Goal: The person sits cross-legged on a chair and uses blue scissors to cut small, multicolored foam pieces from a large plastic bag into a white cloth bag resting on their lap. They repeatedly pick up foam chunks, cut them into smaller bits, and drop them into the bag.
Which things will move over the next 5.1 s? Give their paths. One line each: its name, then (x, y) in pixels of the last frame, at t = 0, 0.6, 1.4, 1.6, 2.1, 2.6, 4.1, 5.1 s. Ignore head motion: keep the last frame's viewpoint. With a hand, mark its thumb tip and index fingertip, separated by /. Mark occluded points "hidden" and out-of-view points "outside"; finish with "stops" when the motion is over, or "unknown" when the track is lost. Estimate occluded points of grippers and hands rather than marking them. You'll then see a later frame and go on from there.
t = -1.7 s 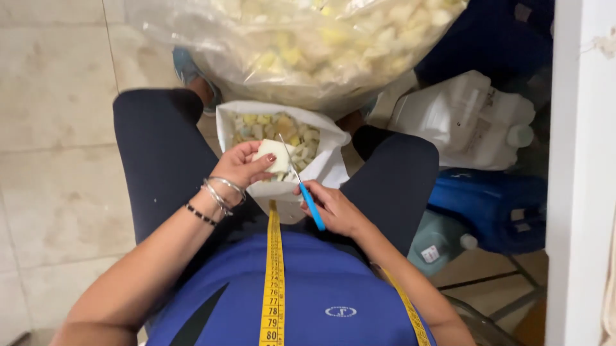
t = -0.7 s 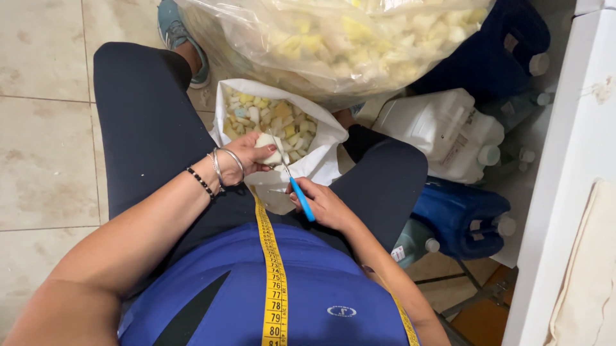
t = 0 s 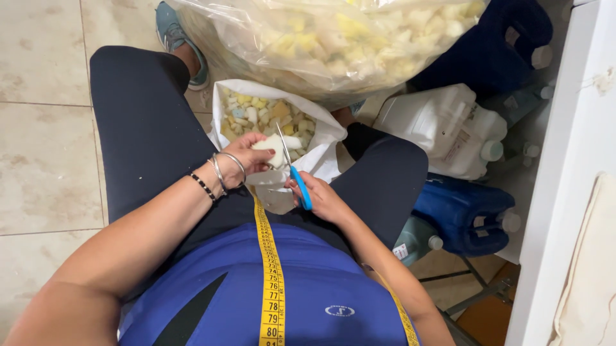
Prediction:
squarish white foam piece: (275, 149) (266, 147) (268, 147) (267, 148) (261, 137) (263, 140) (275, 142) (271, 143)
left hand: (274, 155)/(268, 143) (270, 146)/(259, 133) (271, 142)/(267, 132) (268, 144)/(256, 132) (262, 135)/(253, 123) (265, 138)/(260, 133) (273, 138)/(271, 137) (269, 145)/(267, 142)

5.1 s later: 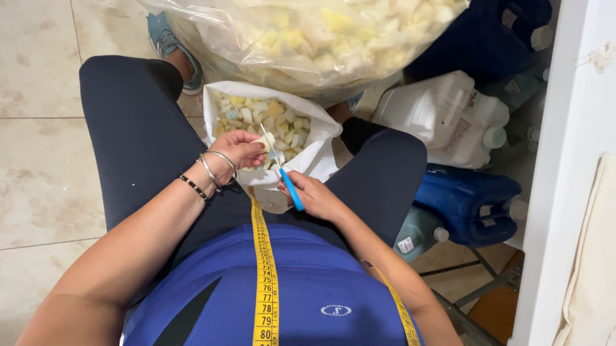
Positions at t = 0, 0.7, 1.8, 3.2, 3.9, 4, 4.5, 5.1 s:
blue-handled scissors: (281, 169) (284, 167) (283, 168) (296, 161) (337, 126) (339, 122) (342, 117) (338, 121)
left hand: (263, 145)/(261, 142) (261, 148)/(261, 143) (265, 153)/(263, 146) (265, 147)/(262, 135) outside outside (301, 10)/outside outside
right hand: (279, 186)/(280, 190) (280, 184)/(283, 192) (279, 184)/(282, 193) (291, 175)/(287, 171) (325, 141)/(323, 127) (327, 138)/(324, 123) (333, 129)/(327, 117) (323, 138)/(323, 123)

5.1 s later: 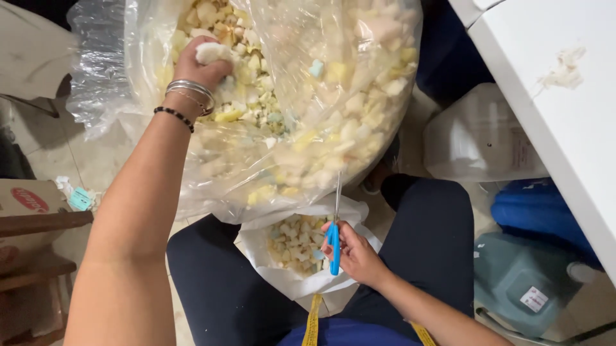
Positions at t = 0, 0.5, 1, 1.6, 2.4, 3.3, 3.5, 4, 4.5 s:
blue-handled scissors: (335, 225) (353, 229) (323, 234) (332, 230) (326, 235) (308, 287) (309, 284) (306, 292) (309, 287)
handful of mixed foam scraps: (216, 60) (273, 217) (298, 255) (295, 249) hidden hidden hidden hidden hidden
jagged flat white foam piece: hidden hidden hidden (316, 245) (300, 260) (291, 265) (291, 263) (286, 265) (284, 266)
left hand: (233, 66)/(224, 52) (273, 221)/(268, 203) (301, 262)/(297, 247) (300, 253)/(298, 241) (289, 248)/(294, 241) (299, 258)/(297, 253) stops
right hand: (326, 248)/(323, 233) (337, 253)/(339, 232) (323, 255)/(331, 226) (337, 246)/(343, 221) (320, 257)/(331, 228) (309, 304)/(312, 301) (311, 302)/(315, 302) (306, 309)/(310, 303) (312, 305)/(315, 304)

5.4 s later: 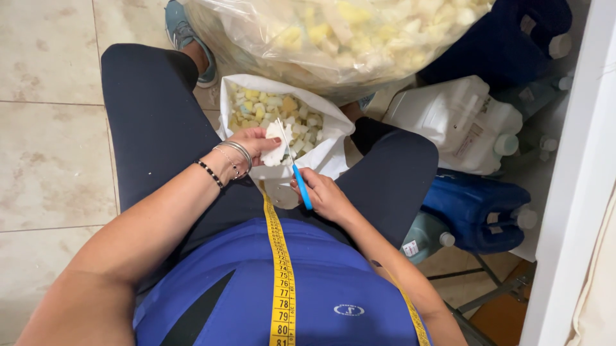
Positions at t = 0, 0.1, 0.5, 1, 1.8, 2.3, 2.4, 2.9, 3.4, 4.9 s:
jagged flat white foam piece: (275, 142) (273, 138) (271, 130) (277, 139) (278, 153) (275, 143) (274, 141) (275, 145) (279, 137) (273, 130)
left hand: (280, 141)/(275, 138) (278, 135)/(274, 135) (268, 123)/(267, 129) (277, 137)/(274, 142) (281, 150)/(279, 152) (276, 135)/(272, 137) (276, 134)/(273, 137) (278, 147)/(276, 144) (278, 141)/(269, 134) (266, 129)/(267, 123)

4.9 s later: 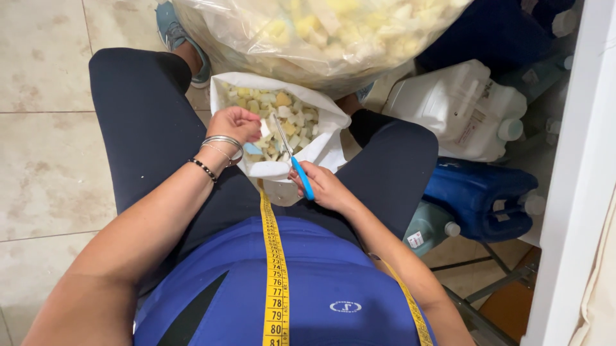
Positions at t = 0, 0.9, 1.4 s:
blue-handled scissors: (294, 160) (341, 132) (346, 124)
left hand: (259, 127)/(260, 120) (271, 146)/(265, 150) (347, 61)/(342, 66)
right hand: (288, 175)/(291, 184) (327, 148)/(327, 131) (332, 141)/(332, 123)

